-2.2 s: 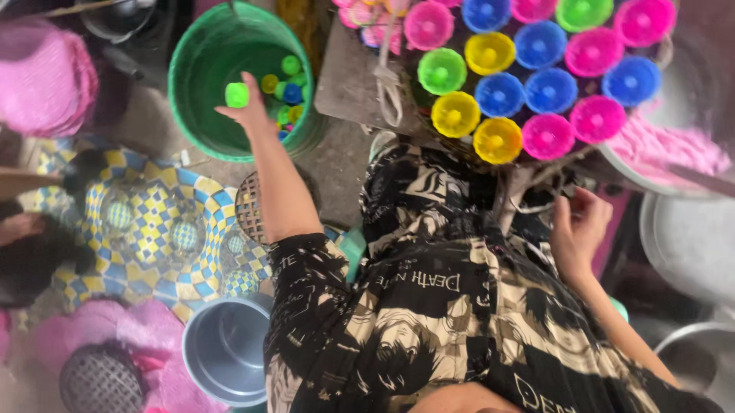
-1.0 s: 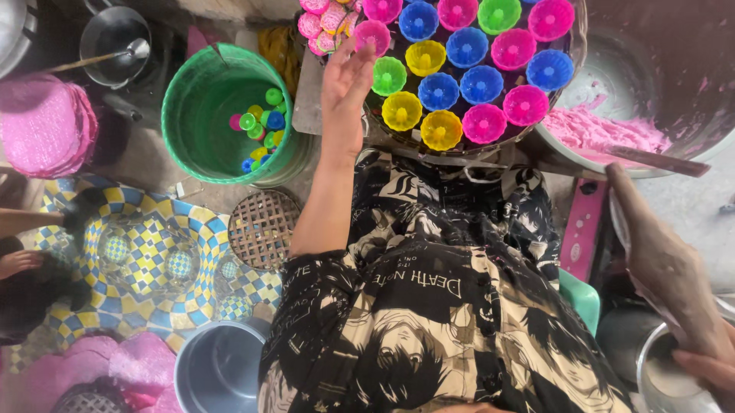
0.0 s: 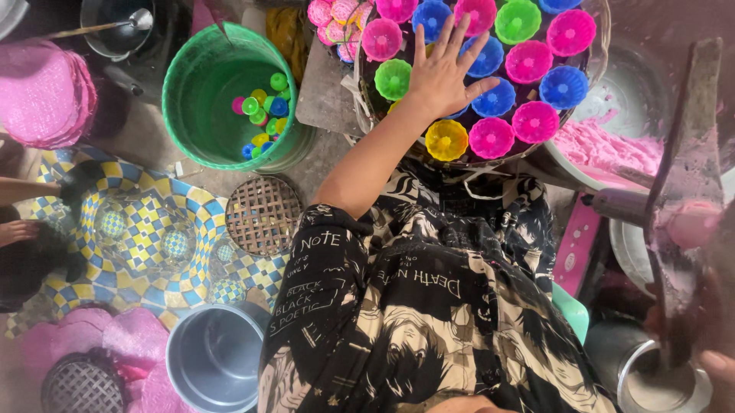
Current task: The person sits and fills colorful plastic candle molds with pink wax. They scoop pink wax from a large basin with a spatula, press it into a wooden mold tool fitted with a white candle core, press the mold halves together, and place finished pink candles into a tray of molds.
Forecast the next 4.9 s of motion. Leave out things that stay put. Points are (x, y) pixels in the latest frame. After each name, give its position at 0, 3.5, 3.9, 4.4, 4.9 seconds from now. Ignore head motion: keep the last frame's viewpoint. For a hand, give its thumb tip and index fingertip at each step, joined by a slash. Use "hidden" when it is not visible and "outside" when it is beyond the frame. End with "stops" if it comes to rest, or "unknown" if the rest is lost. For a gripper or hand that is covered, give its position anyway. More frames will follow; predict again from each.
wooden press half with barrel hole: (664, 218) (493, 45) (591, 98) (529, 132) (496, 81)
wooden press half with white plunger: (696, 218) (523, 34) (639, 103) outside (701, 114)
left hand: (497, 83)/(484, 28) (438, 2)/outside (564, 89)/(560, 75) (525, 145)/(517, 122) (566, 108)/(563, 78)
right hand: (699, 330)/(667, 274) (562, 78)/(533, 104) (656, 55)/(684, 25) outside (645, 167)/(670, 148)

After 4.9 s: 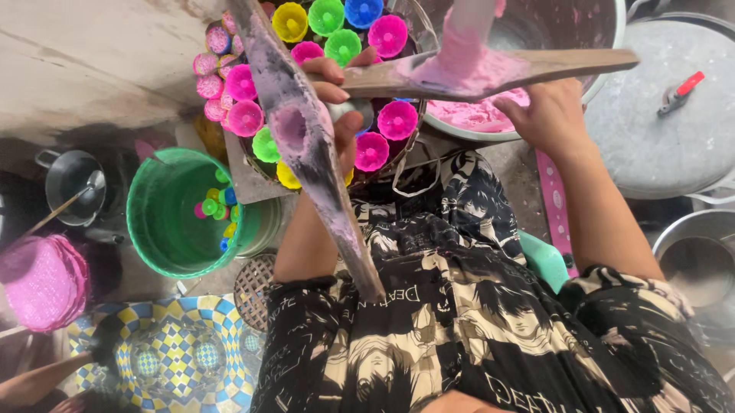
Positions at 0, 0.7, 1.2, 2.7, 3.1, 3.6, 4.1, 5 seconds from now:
wooden press half with barrel hole: (294, 128) (276, 127) (274, 148) (419, 89) (463, 102) (424, 83) (433, 89) (459, 78)
wooden press half with white plunger: (465, 71) (422, 76) (421, 94) (455, 145) (447, 177) (453, 146) (458, 152) (497, 117)
long wooden spatula: hidden hidden hidden (645, 46) (549, 102) (581, 48) (587, 66) (500, 75)
left hand: (365, 119)/(348, 98) (346, 117)/(325, 97) (339, 135)/(321, 115) (419, 103)/(413, 92) (446, 117)/(443, 95) (426, 103)/(418, 79) (427, 112)/(421, 93) (439, 85)/(435, 65)
right hand: (520, 106)/(530, 80) (518, 97)/(519, 101) (503, 104)/(505, 100) (672, 94)/(653, 74) (621, 92)/(635, 56) (633, 68)/(653, 30) (664, 66)/(679, 20) (577, 108)/(591, 87)

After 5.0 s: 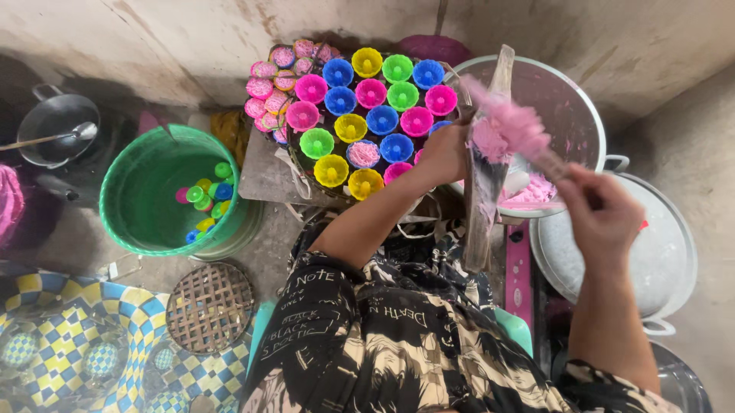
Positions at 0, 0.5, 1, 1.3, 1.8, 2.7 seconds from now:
wooden press half with barrel hole: (488, 147) (463, 126) (456, 129) (454, 130) (340, 89) (393, 150)
wooden press half with white plunger: (509, 186) (480, 191) (465, 229) (466, 204) (434, 177) (468, 132)
long wooden spatula: (534, 143) (520, 173) (511, 187) (531, 159) (511, 195) hidden
left hand: (471, 146)/(472, 131) (459, 142)/(457, 132) (446, 142)/(447, 130) (453, 138)/(455, 126) (380, 126)/(379, 101) (393, 167)/(390, 140)
right hand: (581, 187)/(593, 175) (558, 196)/(575, 188) (550, 205)/(562, 195) (568, 193)/(576, 186) (519, 192)/(529, 188) (452, 182)/(481, 94)

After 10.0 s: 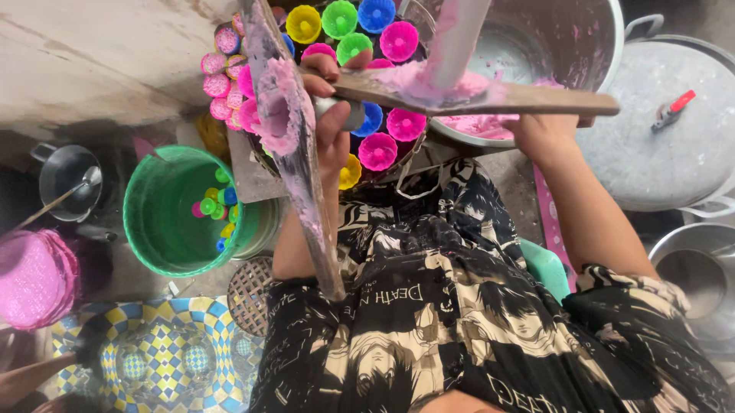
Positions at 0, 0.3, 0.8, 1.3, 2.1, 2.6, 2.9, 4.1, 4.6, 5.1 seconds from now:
wooden press half with barrel hole: (281, 115) (316, 127) (351, 136) (342, 136) (443, 128) (424, 96) (450, 118) (446, 127) (402, 107) (417, 97)
wooden press half with white plunger: (446, 92) (429, 122) (423, 139) (410, 147) (415, 187) (419, 167) (427, 178) (429, 179) (435, 174) (458, 155)
long wooden spatula: (513, 119) (536, 110) (498, 122) (523, 122) (526, 85) (578, 57) (529, 108) (516, 110) (517, 118) (517, 105)
left hand: (352, 113)/(327, 97) (372, 124)/(354, 102) (374, 149)/(366, 123) (365, 158)/(359, 125) (430, 142)/(427, 118) (412, 116)/(410, 99) (438, 132)/(431, 108) (433, 136)/(429, 117) (401, 121)/(397, 103) (425, 110)/(418, 88)
right hand: (510, 119)/(518, 104) (558, 110)/(561, 113) (500, 123)/(514, 127) (526, 129)/(542, 123) (567, 87)/(548, 45) (628, 93)/(642, 59) (566, 115)/(576, 81) (563, 106)/(582, 81) (589, 122)/(578, 104) (550, 129)/(566, 110)

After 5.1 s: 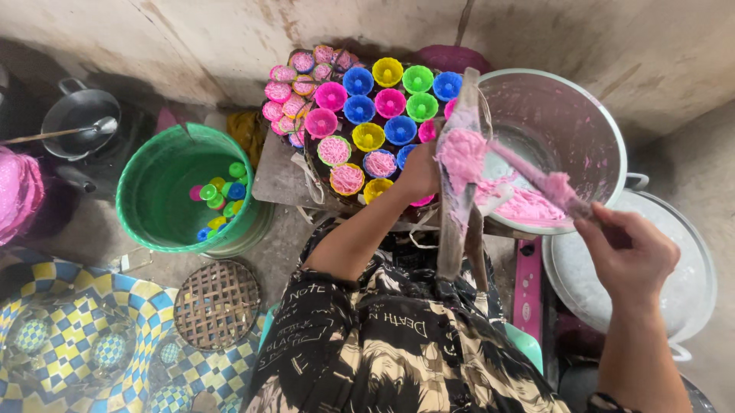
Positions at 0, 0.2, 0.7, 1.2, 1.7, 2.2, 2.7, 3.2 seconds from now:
wooden press half with barrel hole: (461, 158) (476, 163) (478, 164) (465, 158) (400, 111) (375, 140) (393, 188) (403, 192)
wooden press half with white plunger: (479, 218) (489, 226) (481, 229) (476, 228) (474, 199) (465, 220) (475, 172) (423, 175)
long wooden spatula: (551, 187) (532, 188) (534, 180) (540, 186) (529, 214) (524, 212) (516, 209) (502, 205)
left hand: (465, 171)/(463, 152) (469, 173)/(468, 157) (465, 178)/(464, 165) (464, 168)/(468, 155) (436, 148)/(439, 120) (396, 179)/(409, 141) (401, 210)/(406, 170) (406, 209)/(401, 184)
right hand: (572, 215)/(588, 205) (558, 215)/(573, 208) (553, 204)/(567, 195) (565, 215)/(577, 204) (548, 214)/(551, 215) (523, 217)/(459, 204) (456, 213)/(494, 124) (414, 226)/(422, 150)

